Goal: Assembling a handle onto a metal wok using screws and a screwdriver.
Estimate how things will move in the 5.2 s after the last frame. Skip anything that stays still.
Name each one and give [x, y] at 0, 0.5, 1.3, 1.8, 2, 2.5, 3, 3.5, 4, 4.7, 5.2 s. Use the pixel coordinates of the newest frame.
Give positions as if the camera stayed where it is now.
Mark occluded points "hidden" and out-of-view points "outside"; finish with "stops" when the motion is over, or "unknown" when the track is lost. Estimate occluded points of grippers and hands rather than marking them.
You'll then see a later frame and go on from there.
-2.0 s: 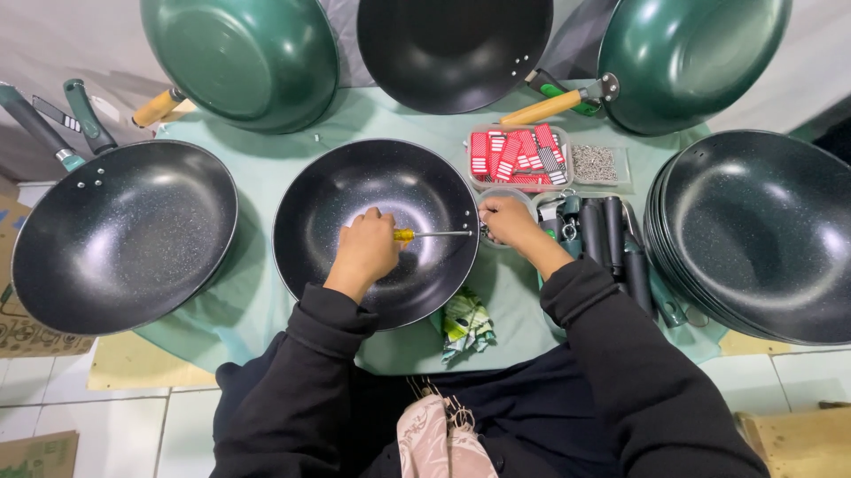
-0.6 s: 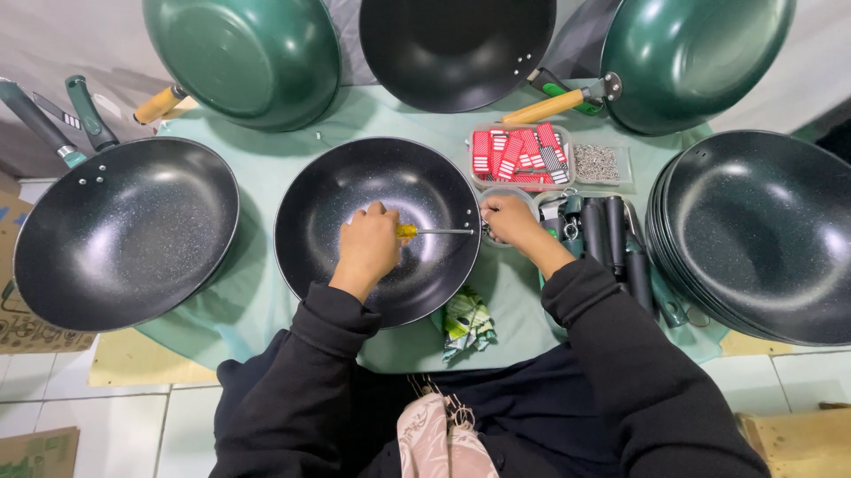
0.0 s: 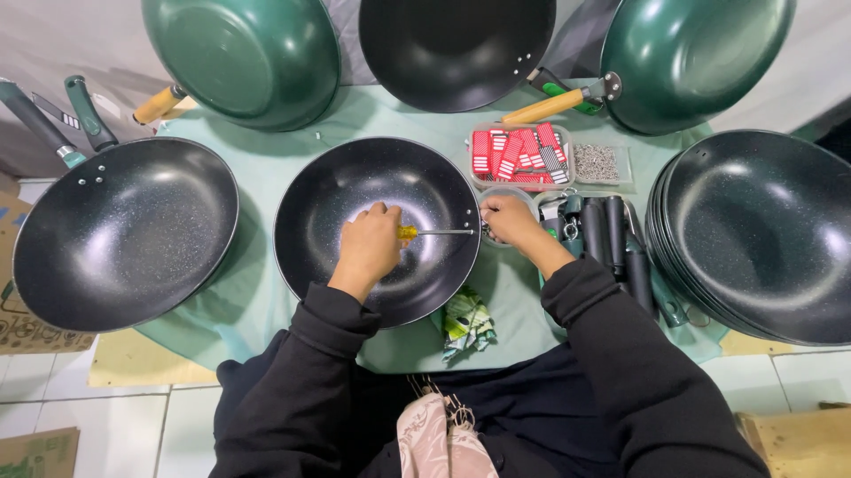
yellow-handled screwdriver: [418, 232] [417, 232] [416, 233] [416, 232] [416, 232] [415, 232] [404, 219] [412, 221] stops

